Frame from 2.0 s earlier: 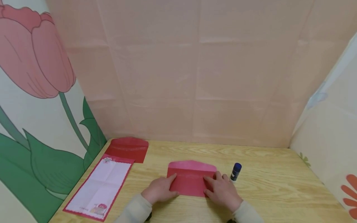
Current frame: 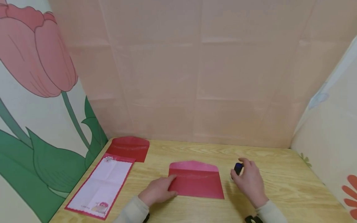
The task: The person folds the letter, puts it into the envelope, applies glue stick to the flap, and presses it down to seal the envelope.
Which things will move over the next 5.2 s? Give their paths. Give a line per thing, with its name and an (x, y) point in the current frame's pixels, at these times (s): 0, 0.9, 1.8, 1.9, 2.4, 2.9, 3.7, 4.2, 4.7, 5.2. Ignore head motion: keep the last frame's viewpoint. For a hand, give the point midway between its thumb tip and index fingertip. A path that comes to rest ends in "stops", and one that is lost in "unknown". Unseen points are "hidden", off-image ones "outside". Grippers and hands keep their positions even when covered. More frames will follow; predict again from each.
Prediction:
blue and white glue stick: (237, 172) (227, 171) (197, 189) (197, 189) (195, 188) (196, 188) (198, 196) (196, 198) (202, 184) (204, 181)
dark blue glue stick cap: (239, 166) (229, 163) (194, 176) (193, 177) (191, 176) (192, 176) (195, 179) (184, 164) (169, 166) (159, 169)
left hand: (184, 185) (192, 184) (203, 178) (203, 178) (201, 176) (202, 177) (204, 177) (194, 164) (178, 166) (167, 171)
right hand: (243, 165) (231, 172) (199, 188) (198, 189) (196, 189) (197, 190) (200, 193) (197, 196) (204, 181) (207, 177)

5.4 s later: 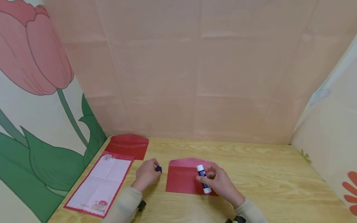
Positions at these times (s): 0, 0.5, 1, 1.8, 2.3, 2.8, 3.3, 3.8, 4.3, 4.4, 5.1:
blue and white glue stick: (204, 179) (204, 179) (204, 175) (193, 164) (174, 162) (170, 163) (174, 164) (180, 167) (187, 168) (188, 168) (190, 167)
left hand: (166, 170) (166, 172) (173, 178) (187, 199) (185, 204) (186, 203) stops
right hand: (207, 174) (208, 174) (209, 174) (196, 165) (178, 165) (174, 166) (177, 167) (183, 170) (190, 173) (192, 172) (193, 171)

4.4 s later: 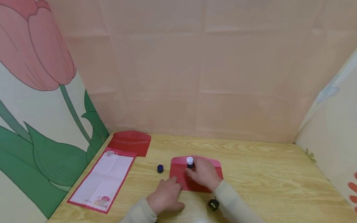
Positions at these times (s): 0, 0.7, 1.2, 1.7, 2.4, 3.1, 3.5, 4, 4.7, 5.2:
blue and white glue stick: (190, 165) (192, 165) (199, 166) (203, 167) (209, 166) (216, 165) (220, 164) (222, 164) (228, 157) (222, 160)
left hand: (189, 201) (190, 200) (189, 200) (189, 200) (189, 200) (189, 200) (189, 200) (189, 200) (186, 177) (168, 169)
right hand: (194, 170) (196, 168) (202, 170) (207, 170) (213, 170) (220, 169) (224, 168) (226, 166) (231, 158) (228, 164)

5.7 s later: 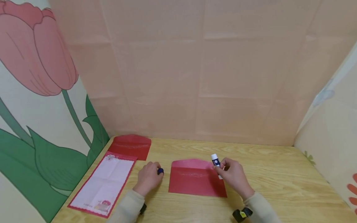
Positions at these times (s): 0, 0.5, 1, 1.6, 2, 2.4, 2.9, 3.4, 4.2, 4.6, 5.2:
blue and white glue stick: (217, 166) (212, 168) (202, 175) (200, 180) (199, 180) (200, 181) (199, 182) (199, 184) (199, 188) (204, 181) (228, 169)
dark blue glue stick cap: (160, 171) (167, 167) (182, 169) (187, 169) (189, 171) (189, 172) (189, 171) (190, 173) (191, 176) (197, 170) (228, 161)
left hand: (168, 173) (175, 170) (189, 169) (194, 168) (196, 171) (196, 171) (195, 170) (196, 172) (196, 175) (199, 174) (189, 173)
right hand: (225, 169) (219, 170) (207, 173) (204, 178) (204, 180) (203, 180) (202, 179) (202, 181) (203, 184) (207, 176) (233, 167)

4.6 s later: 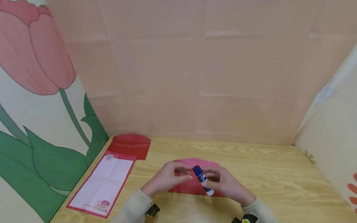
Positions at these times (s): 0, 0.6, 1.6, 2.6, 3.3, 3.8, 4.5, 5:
red envelope: (195, 179) (197, 179) (197, 179) (196, 181) (196, 179) (200, 178) (202, 177) (197, 178)
blue and white glue stick: (204, 181) (228, 169) (236, 167) stops
dark blue glue stick cap: (197, 170) (228, 161) (238, 160) stops
left hand: (199, 174) (189, 173) (187, 174) (188, 181) (186, 182) (185, 176) (185, 179) (184, 180)
right hand: (207, 176) (233, 167) unknown

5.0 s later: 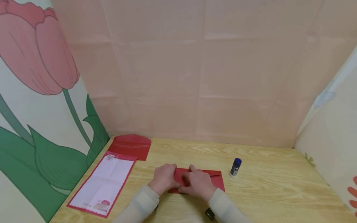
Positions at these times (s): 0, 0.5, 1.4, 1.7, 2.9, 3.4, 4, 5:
left hand: (184, 181) (185, 182) (185, 182) (185, 182) (189, 182) (190, 182) (189, 184) (191, 185)
right hand: (187, 186) (196, 186) (215, 184) (221, 182) (208, 178) (202, 179) (202, 187) (199, 183)

